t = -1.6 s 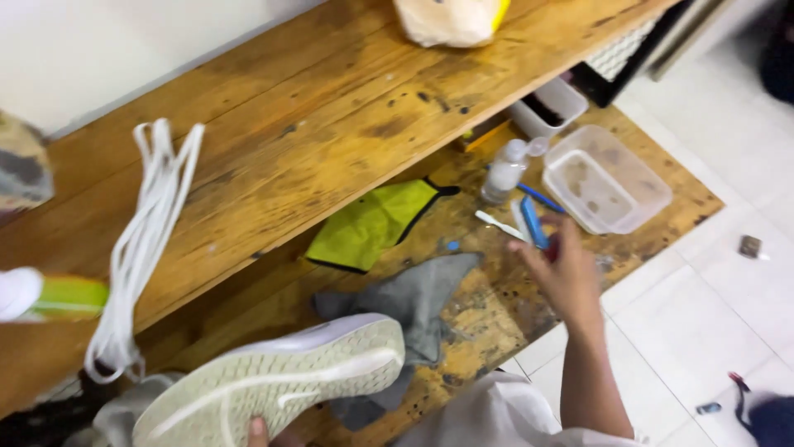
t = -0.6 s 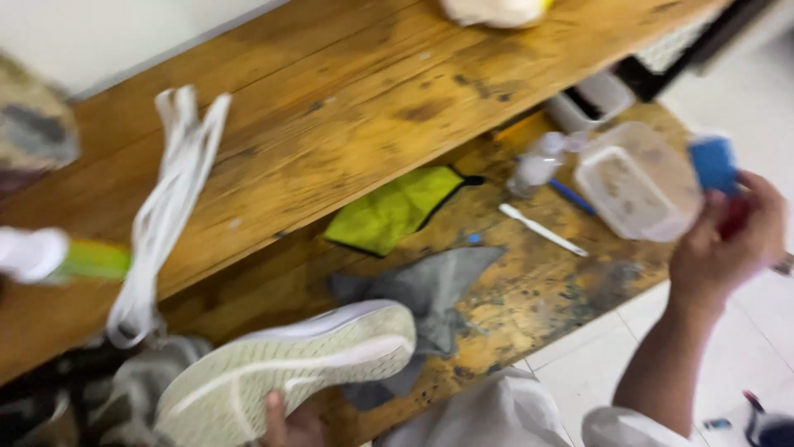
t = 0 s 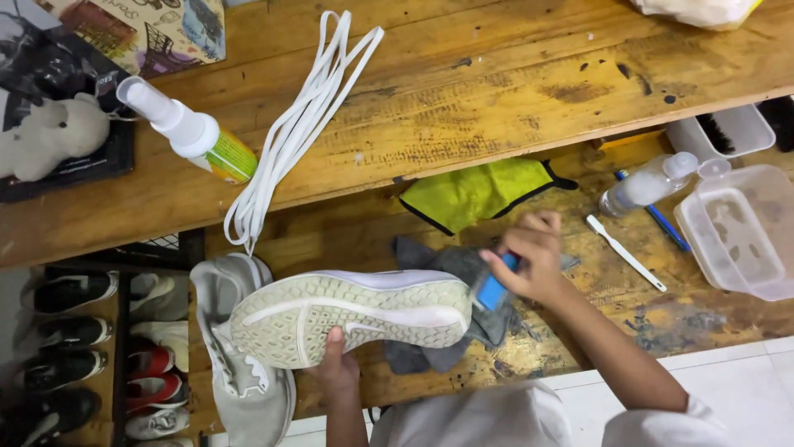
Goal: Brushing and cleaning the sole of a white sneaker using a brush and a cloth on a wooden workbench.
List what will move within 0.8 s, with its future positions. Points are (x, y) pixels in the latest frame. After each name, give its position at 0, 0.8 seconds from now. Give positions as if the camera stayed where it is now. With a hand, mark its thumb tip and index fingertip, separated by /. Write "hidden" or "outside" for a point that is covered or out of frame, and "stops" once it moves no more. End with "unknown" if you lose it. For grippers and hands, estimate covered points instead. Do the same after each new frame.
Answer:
blue and red scrub brush: (509, 264) (473, 296)
left hand: (339, 330)/(285, 317) (344, 343)/(314, 335)
right hand: (491, 254)/(502, 255) (477, 262)/(476, 277)

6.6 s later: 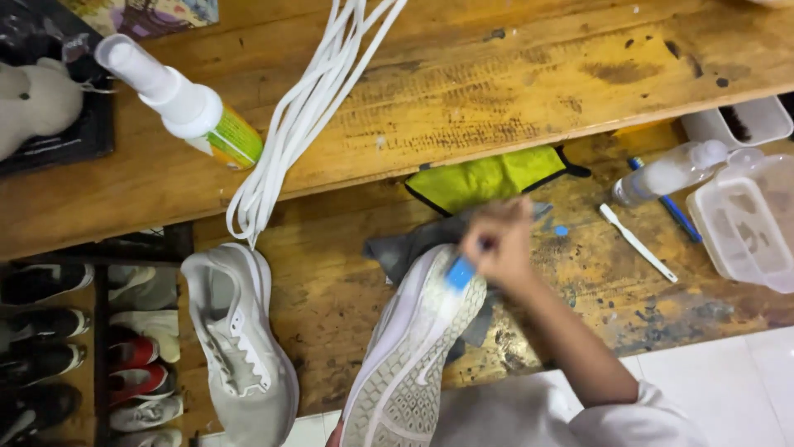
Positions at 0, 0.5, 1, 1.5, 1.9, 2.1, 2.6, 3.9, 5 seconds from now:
white sneaker: hidden hidden (421, 304) (450, 255) (441, 320) (454, 301) (461, 305) (475, 305) (469, 293)
blue and red scrub brush: (481, 251) (507, 233) (554, 316) (548, 278) (535, 310) (559, 270) (553, 225) (568, 208) (568, 201)
right hand: (461, 232)/(473, 253) (489, 212)/(497, 225) (552, 279)/(519, 237) (513, 243)/(508, 186) (492, 283)/(482, 226) (538, 237)/(522, 200) (543, 165)/(558, 197) (550, 174)/(566, 180) (560, 147)/(571, 174)

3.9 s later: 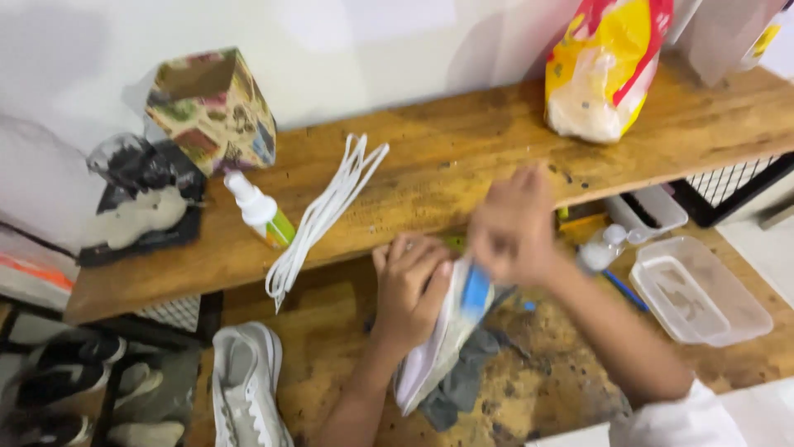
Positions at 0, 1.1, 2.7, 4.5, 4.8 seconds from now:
white sneaker: (439, 335) (434, 327) (425, 338) (397, 334) (398, 331)
blue and red scrub brush: (489, 258) (497, 259) (513, 278) (449, 344) (453, 355)
left hand: (449, 262)/(460, 260) (438, 255)/(455, 257) (413, 288)/(437, 276) (370, 289)/(399, 275) (372, 289)/(399, 276)
right hand: (470, 235)/(488, 243) (483, 224)/(497, 242) (515, 245)/(534, 275) (441, 323)/(458, 338) (480, 376)/(491, 364)

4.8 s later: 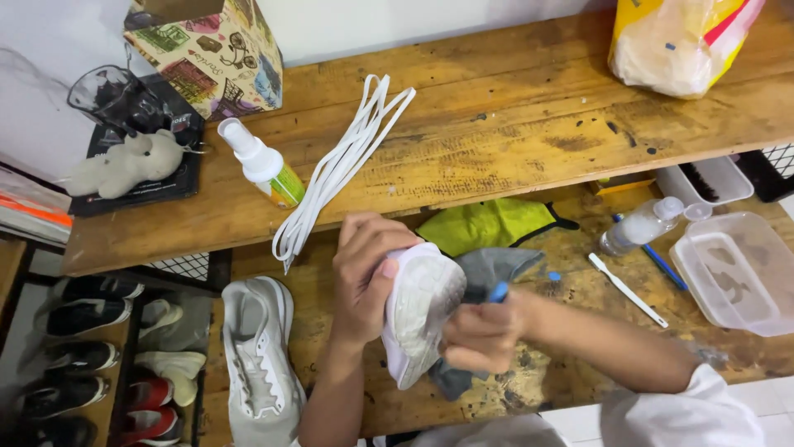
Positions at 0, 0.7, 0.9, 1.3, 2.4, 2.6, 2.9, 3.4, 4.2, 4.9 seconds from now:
blue and red scrub brush: (471, 325) (520, 255) (476, 315) (501, 280) (477, 295) (510, 242) (483, 282) (492, 263) (492, 267) (468, 324)
left hand: (391, 263)/(420, 246) (393, 263)/(424, 244) (393, 267)/(426, 246) (396, 265)/(427, 247) (383, 261)/(414, 239) (379, 261)/(410, 239) (376, 265)/(406, 243) (372, 265)/(403, 244) (370, 268)/(401, 245) (375, 276)/(406, 252)
right hand: (498, 349)/(511, 337) (521, 336)/(543, 334) (469, 351)/(491, 352) (484, 326)/(504, 330) (457, 284)/(470, 306) (567, 220)/(569, 232) (469, 249)/(492, 274) (484, 247)/(501, 271) (541, 241)/(544, 261) (452, 320)/(460, 325)

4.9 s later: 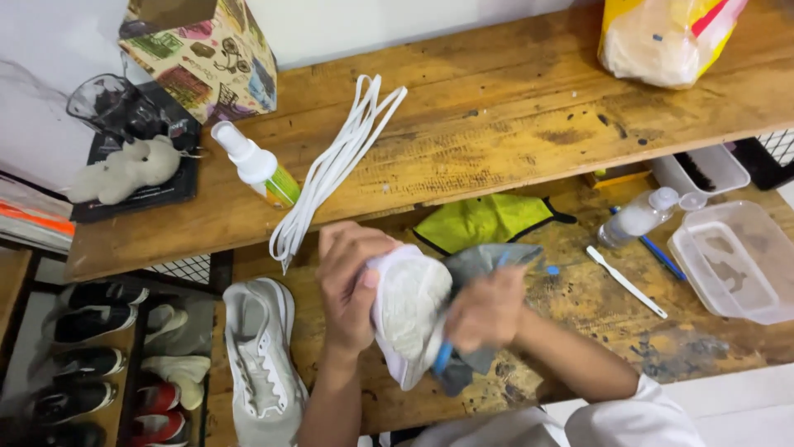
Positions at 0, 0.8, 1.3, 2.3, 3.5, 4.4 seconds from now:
white sneaker: (408, 310) (410, 310) (397, 313) (388, 321) (377, 318) (374, 319)
blue and red scrub brush: (465, 320) (473, 289) (512, 266) (568, 299) stops
grey cloth: (478, 298) (478, 298) (478, 298) (473, 323) (405, 317) (418, 287)
left hand: (371, 273)/(402, 249) (380, 273)/(407, 248) (351, 266)/(385, 243) (341, 269)/(311, 261) (358, 262)/(366, 256) (371, 283)/(374, 275)
right hand: (450, 316)/(458, 321) (453, 291)/(471, 296) (500, 226)/(517, 250) (469, 308)/(467, 266) (381, 312)/(380, 255) (392, 316)/(393, 288)

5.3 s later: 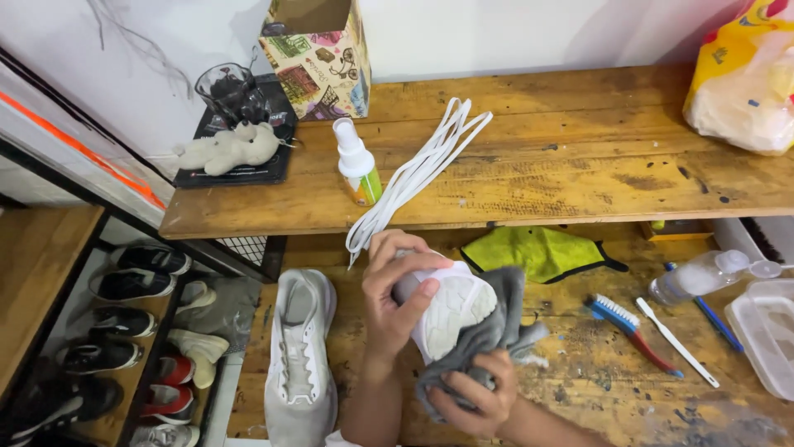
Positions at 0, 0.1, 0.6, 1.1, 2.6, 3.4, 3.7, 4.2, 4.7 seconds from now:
grey cloth: (484, 348) (479, 354) (511, 317) (495, 344) (493, 332) (502, 333) (523, 345) stops
left hand: (435, 279)/(445, 265) (436, 283)/(442, 262) (448, 296)/(451, 268) (431, 285)/(437, 261) (424, 297)/(436, 270) (424, 282)/(433, 255) (464, 303)/(442, 244) (455, 294)/(439, 249) (388, 311)/(341, 272)
right hand: (438, 388)/(435, 392) (445, 393)/(450, 388) (489, 308)/(488, 294) (473, 374)/(469, 356) (468, 344)/(481, 336) (517, 316)/(518, 305) (513, 338)/(502, 311) (500, 367)/(531, 316) (546, 350)/(522, 291)

